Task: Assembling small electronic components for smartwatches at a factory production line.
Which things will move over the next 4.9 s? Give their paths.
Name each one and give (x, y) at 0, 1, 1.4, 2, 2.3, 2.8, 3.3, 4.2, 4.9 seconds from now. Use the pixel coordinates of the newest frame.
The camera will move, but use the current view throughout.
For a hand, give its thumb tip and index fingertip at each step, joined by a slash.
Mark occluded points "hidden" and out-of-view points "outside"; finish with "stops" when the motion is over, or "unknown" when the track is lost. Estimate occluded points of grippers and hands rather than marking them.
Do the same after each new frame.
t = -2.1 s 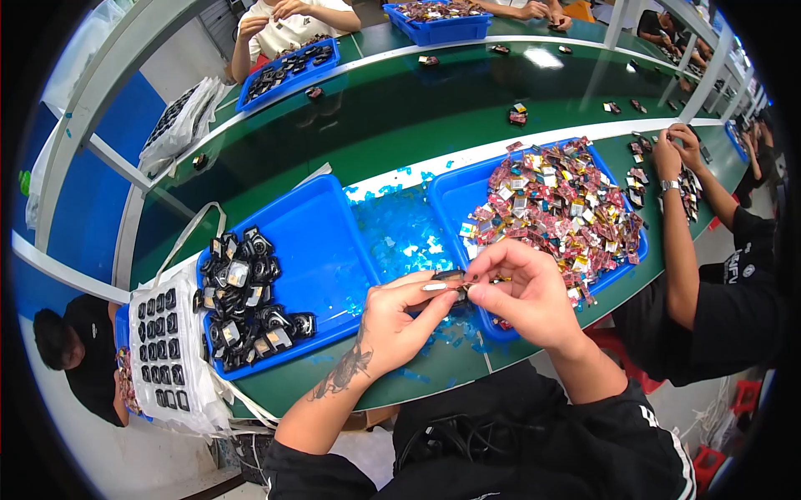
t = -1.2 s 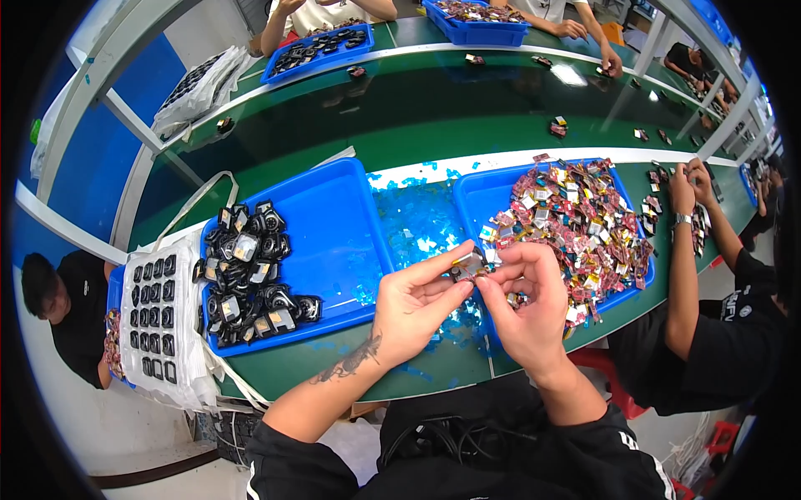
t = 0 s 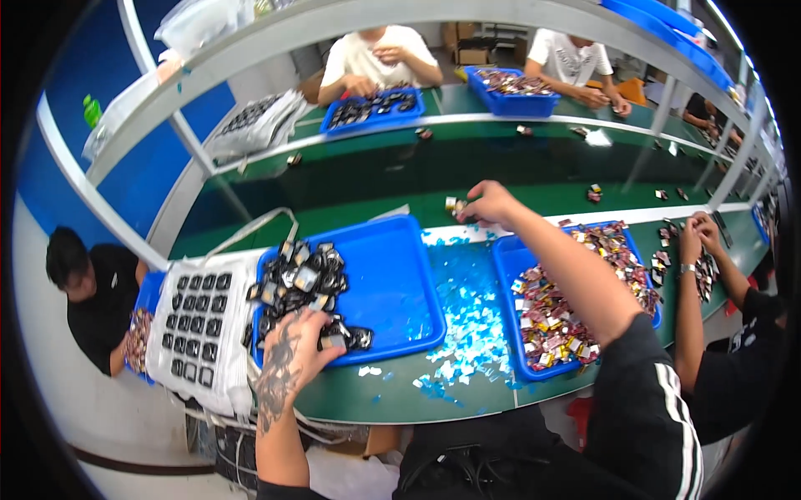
black watch case with circuit board: (459, 209) (492, 207) stops
black watch case: (330, 335) (451, 284) (453, 285) (483, 296) (480, 299) (471, 293) (481, 310) (479, 290) (497, 295)
red circuit board with screen and battery: hidden (546, 273) (550, 274) (508, 312) (506, 316) (494, 309) (495, 336) (492, 339) (497, 320)
left hand: (336, 349)/(323, 324) (454, 282)/(459, 270) (458, 286)/(463, 267) (498, 326)/(505, 314) (499, 325)/(500, 317) (488, 306)/(491, 306) (496, 324)/(503, 327) (474, 303)/(475, 269) (490, 316)/(496, 280)
right hand: (459, 217)/(468, 200) (551, 280)/(556, 276) (559, 274)/(558, 265) (509, 299)/(517, 295) (496, 301)/(506, 299) (513, 311)/(506, 290) (508, 309)/(499, 295) (506, 336)/(503, 326) (499, 308)/(500, 300)

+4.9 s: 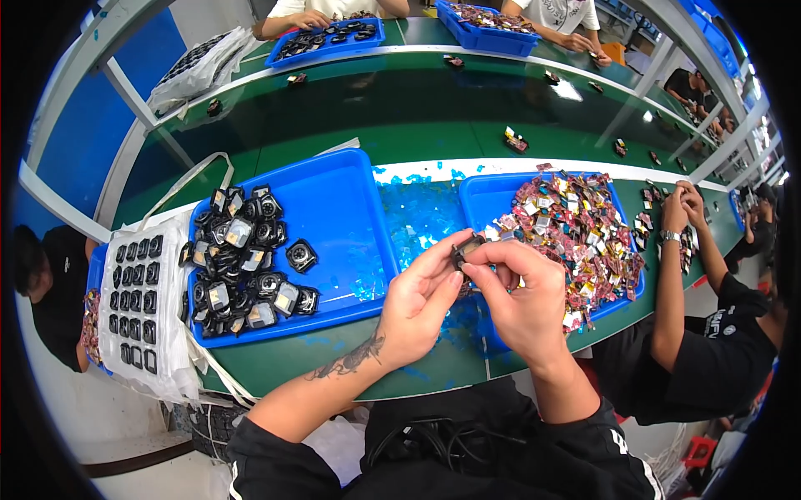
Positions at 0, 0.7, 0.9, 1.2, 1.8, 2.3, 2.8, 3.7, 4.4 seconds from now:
black watch case: (469, 251) (472, 258) (476, 265) (471, 268) (443, 229) (449, 259) (458, 266) (465, 260) (467, 266)
red circuit board with screen and battery: (469, 282) (469, 295) (468, 296) (460, 303) (441, 271) (460, 295) (464, 306) (483, 261) (485, 257)
left hand: (461, 278)/(468, 231) (464, 284)/(474, 237) (462, 288)/(473, 242) (447, 280)/(466, 236) (422, 246)/(422, 203) (441, 288)/(459, 266) (444, 298)/(460, 276) (460, 286)/(467, 259) (463, 287)/(470, 241)
right hand: (472, 267)/(474, 258) (471, 268)/(483, 268) (470, 276)/(504, 266) (490, 250)/(464, 242) (444, 293)/(445, 278) (492, 298)/(485, 282) (471, 308)/(472, 300) (478, 279)/(498, 266) (476, 279)/(500, 250)

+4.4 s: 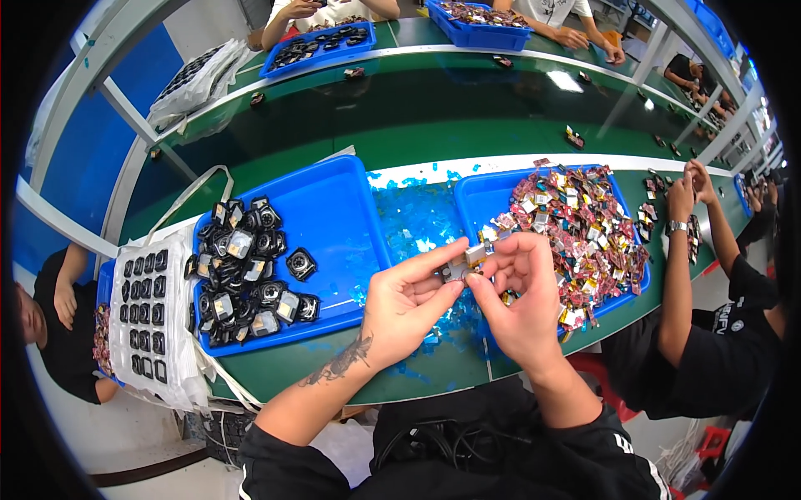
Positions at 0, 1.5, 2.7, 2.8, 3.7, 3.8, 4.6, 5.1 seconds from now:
black watch case: (458, 267) (546, 129) stops
red circuit board with screen and battery: (476, 257) (544, 123) stops
black watch case: hidden (416, 247) (436, 263) (436, 262) (420, 256) (426, 261) (443, 281) (439, 269)
red circuit board with screen and battery: hidden hidden (465, 290) (466, 290) (447, 262) (452, 273) (461, 309) (447, 294)
left hand: (458, 289)/(463, 242) (414, 257)/(410, 243) (472, 301)/(468, 289) (470, 299)/(466, 288) (454, 275)/(453, 268) (456, 283)/(457, 282) (433, 281)/(433, 250) (431, 287)/(435, 253)
right hand: (472, 280)/(494, 249) (443, 264)/(442, 255) (475, 281)/(481, 271) (473, 281)/(481, 271) (478, 278)/(476, 265) (482, 265)/(474, 234) (471, 314)/(465, 301) (464, 287)/(459, 274)

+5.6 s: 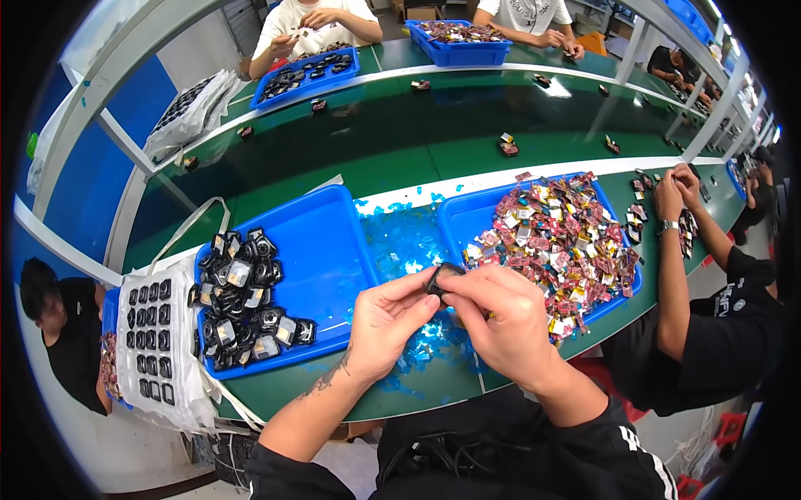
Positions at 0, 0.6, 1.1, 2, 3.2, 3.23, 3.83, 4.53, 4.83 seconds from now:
black watch case: (444, 280) (437, 279) (439, 284) (439, 291) (451, 296) (450, 296) (444, 292) (430, 159) (460, 148)
red circuit board with screen and battery: (453, 312) (438, 313) (436, 322) (451, 319) (446, 285) (446, 285) (451, 287) (419, 158) (454, 144)
black watch case: hidden hidden hidden hidden hidden hidden hidden (268, 324) (293, 302)
left hand: (434, 299)/(439, 270) (438, 306)/(441, 267) (442, 309)/(443, 270) (441, 318)/(456, 292) (455, 316)/(459, 294) (453, 315)/(458, 292) (452, 311)/(444, 258) (297, 341)/(281, 318) (303, 305)/(302, 282)
right hand: (456, 296)/(451, 281) (452, 296)/(455, 287) (455, 296)/(469, 294) (477, 313)/(468, 303) (466, 308)/(483, 284) (465, 307)/(483, 283) (465, 302)/(479, 268) (427, 170)/(437, 149) (481, 146)/(484, 135)

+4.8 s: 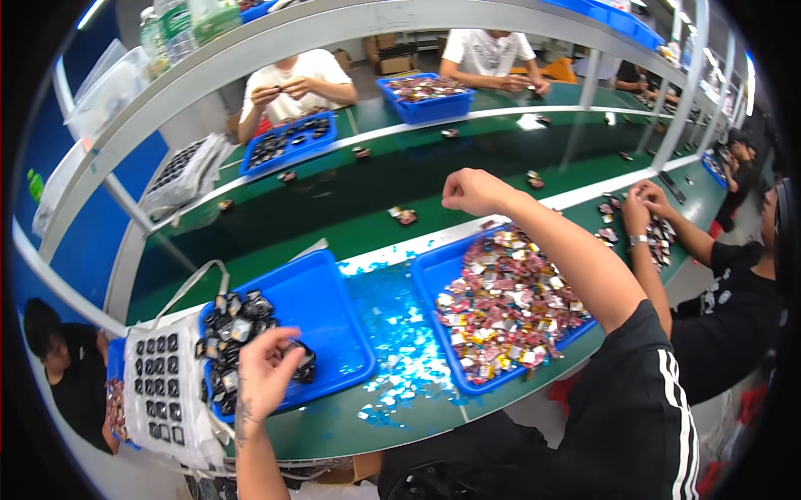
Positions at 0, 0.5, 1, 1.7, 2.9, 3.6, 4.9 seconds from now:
black watch case: (292, 351) (365, 315) (358, 316) (359, 313) (386, 331) (385, 333) (400, 326)
red circuit board with screen and battery: hidden hidden hidden (489, 301) (416, 342) (412, 349) (414, 355)
left hand: (300, 354)/(299, 335) (365, 306)/(361, 302) (364, 311)/(363, 298) (371, 316)/(376, 296) (422, 350)/(421, 341) (420, 350)/(419, 340) (410, 346)/(411, 310)
right hand: (449, 202)/(452, 191) (507, 200)/(505, 188) (499, 239)/(501, 237) (491, 297)/(493, 286) (428, 331)/(431, 324) (426, 351)/(427, 347) (416, 336)/(415, 330)

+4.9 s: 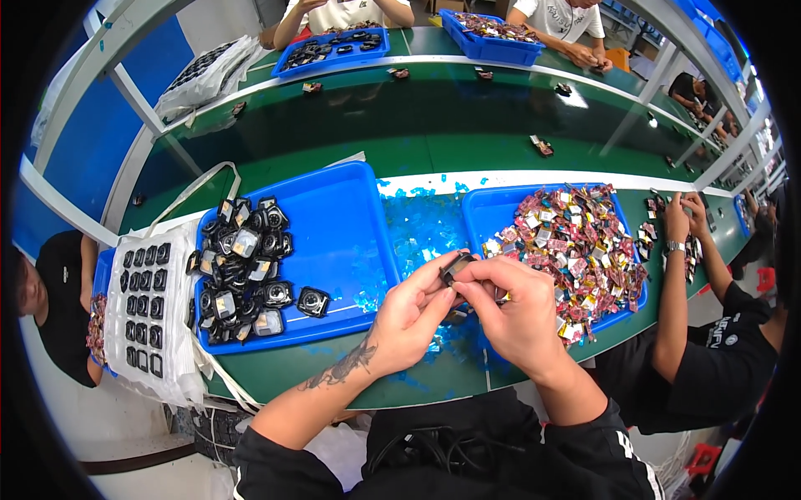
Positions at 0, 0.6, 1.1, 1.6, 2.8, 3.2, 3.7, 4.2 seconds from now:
black watch case: (457, 269) (467, 271) (463, 290) (463, 278) (447, 152) (458, 145) stops
red circuit board with screen and battery: (456, 306) (469, 306) (473, 322) (462, 313) hidden (449, 139) stops
black watch case: hidden hidden hidden hidden hidden (277, 286) (375, 257) (376, 249)
left hand: (452, 294)/(458, 252) (454, 292)/(460, 246) (458, 314)/(473, 298) (459, 313)/(470, 281) (310, 294)/(297, 250) (284, 309)/(279, 276) (379, 251)/(385, 242) (389, 259)/(391, 235)
right hand: (465, 285)/(467, 276) (476, 290)/(502, 279) (488, 309)/(491, 304) (475, 304)/(495, 281) (411, 157)/(423, 150) (450, 140)/(456, 131) (598, 221)/(601, 216) (600, 219)/(603, 212)

